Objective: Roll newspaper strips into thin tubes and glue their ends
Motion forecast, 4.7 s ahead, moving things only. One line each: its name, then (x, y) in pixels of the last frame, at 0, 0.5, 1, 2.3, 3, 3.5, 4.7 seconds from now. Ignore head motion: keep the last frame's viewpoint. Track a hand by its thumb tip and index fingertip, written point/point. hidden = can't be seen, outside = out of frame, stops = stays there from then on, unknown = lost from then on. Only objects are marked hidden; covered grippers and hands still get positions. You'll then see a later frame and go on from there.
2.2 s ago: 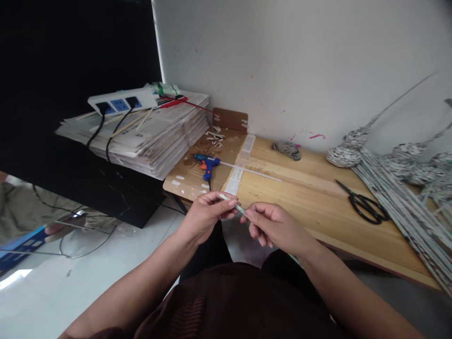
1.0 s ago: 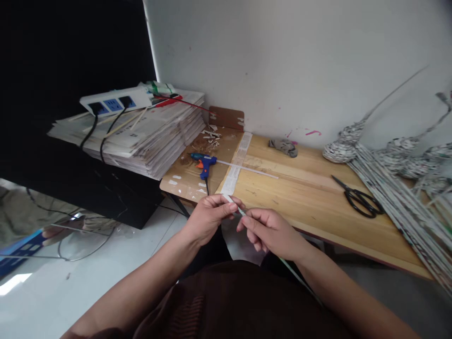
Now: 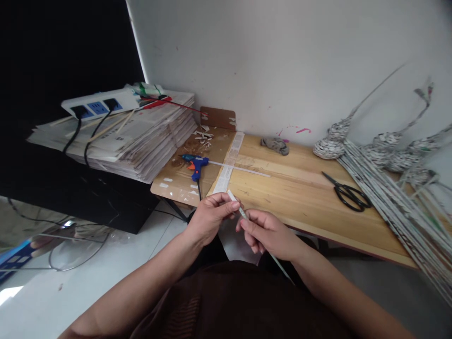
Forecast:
thin rolled paper tube: (257, 237) (264, 237) (275, 237) (206, 222) (203, 220) (207, 220) (209, 222)
blue hot glue gun: (197, 164) (197, 164) (197, 164) (192, 162) (215, 170) (226, 183) (226, 193)
left hand: (241, 204)/(235, 207) (247, 204)/(240, 207) (256, 205)/(256, 200) (173, 189)/(177, 184) (172, 187)/(177, 181) (183, 187)/(185, 178) (183, 190)/(186, 181)
right hand: (242, 219)/(239, 231) (252, 214)/(246, 233) (261, 210)/(255, 230) (186, 170)/(199, 176) (212, 184)/(204, 187) (212, 199)/(218, 203) (216, 210)/(215, 207)

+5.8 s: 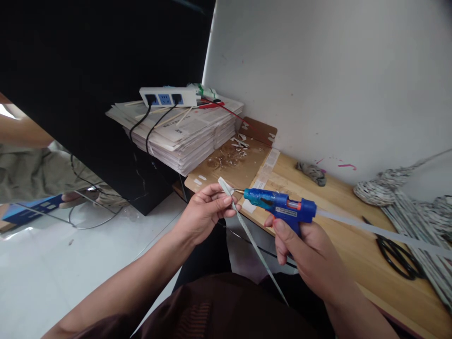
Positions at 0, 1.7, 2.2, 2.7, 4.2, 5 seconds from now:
thin rolled paper tube: (252, 240) (241, 233) (232, 230) (234, 229) (287, 235) (312, 274)
blue hot glue gun: (284, 207) hidden (249, 177) (231, 167) (235, 172) (235, 172)
left hand: (233, 198)/(229, 193) (221, 194)/(221, 191) (211, 193)/(210, 191) (213, 193)/(212, 191) (277, 222)/(272, 214) (287, 227)/(282, 222)

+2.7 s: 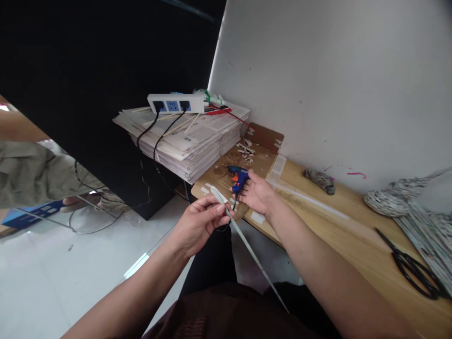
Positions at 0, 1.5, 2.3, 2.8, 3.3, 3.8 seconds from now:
thin rolled paper tube: (249, 247) (306, 255) (336, 300) (316, 254) (316, 271) (341, 290)
left hand: (226, 207)/(224, 204) (295, 240)/(289, 231) (306, 246)/(300, 239) (310, 249)/(305, 242) (314, 254)/(302, 248) (313, 243)/(301, 237)
right hand: (249, 169)/(238, 177) (305, 257)/(294, 274) (311, 259)/(310, 288) (317, 260)/(309, 266) (319, 272)/(299, 284) (349, 304)/(334, 309)

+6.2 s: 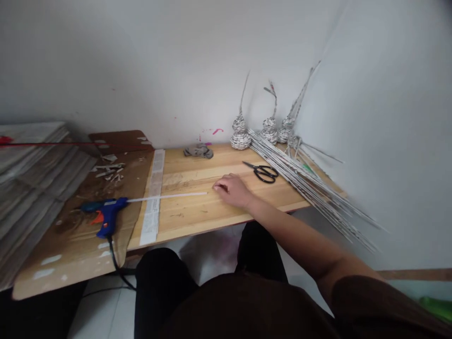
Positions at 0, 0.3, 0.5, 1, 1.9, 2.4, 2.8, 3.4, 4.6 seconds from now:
white newsprint strip: (153, 194) (153, 194) (153, 194) (153, 194) (181, 284) (141, 271) (180, 219) (195, 225) (191, 208)
right hand: (215, 188)/(214, 191) (214, 189)/(214, 192) (214, 189)/(214, 192) (208, 194)/(204, 194) (135, 235)/(129, 216) (139, 249)/(134, 275) (180, 239)/(183, 249) (203, 219)/(203, 212) (193, 162)/(196, 173)

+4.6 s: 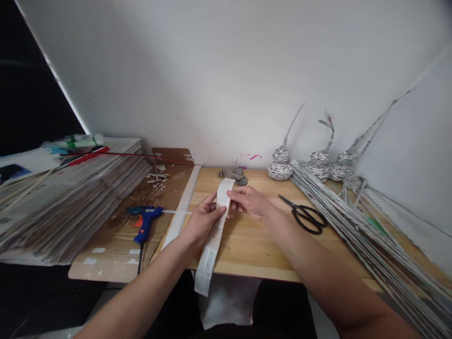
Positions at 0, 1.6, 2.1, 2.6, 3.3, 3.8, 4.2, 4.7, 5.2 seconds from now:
white newsprint strip: (214, 235) (186, 215) (148, 206) (98, 195) (182, 207) (182, 209) (182, 207) (186, 199) (186, 199)
green printed newspaper strip: hidden (236, 223) (239, 222) (237, 228) (234, 230) (234, 235) (235, 233) (233, 255) (234, 234)
left hand: (228, 208)/(224, 189) (186, 174)/(186, 175) unknown
right hand: (227, 191)/(227, 201) (232, 192)/(236, 199) (235, 194)/(237, 196) (232, 194)/(239, 201) (228, 197)/(238, 203) (228, 197)/(238, 203) (230, 197)/(238, 204) (234, 191)/(238, 197) (239, 184)/(240, 190)

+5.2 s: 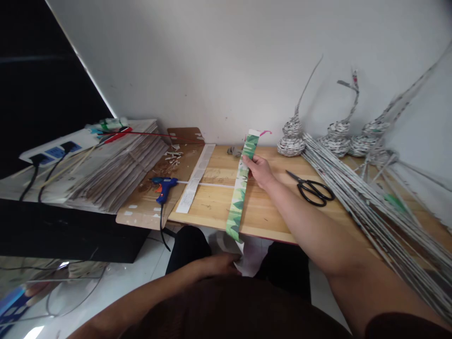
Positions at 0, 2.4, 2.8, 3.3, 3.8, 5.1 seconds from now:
left hand: (241, 277)/(245, 269) (245, 154)/(247, 154) (242, 159)/(246, 159) (246, 160)/(248, 164) stops

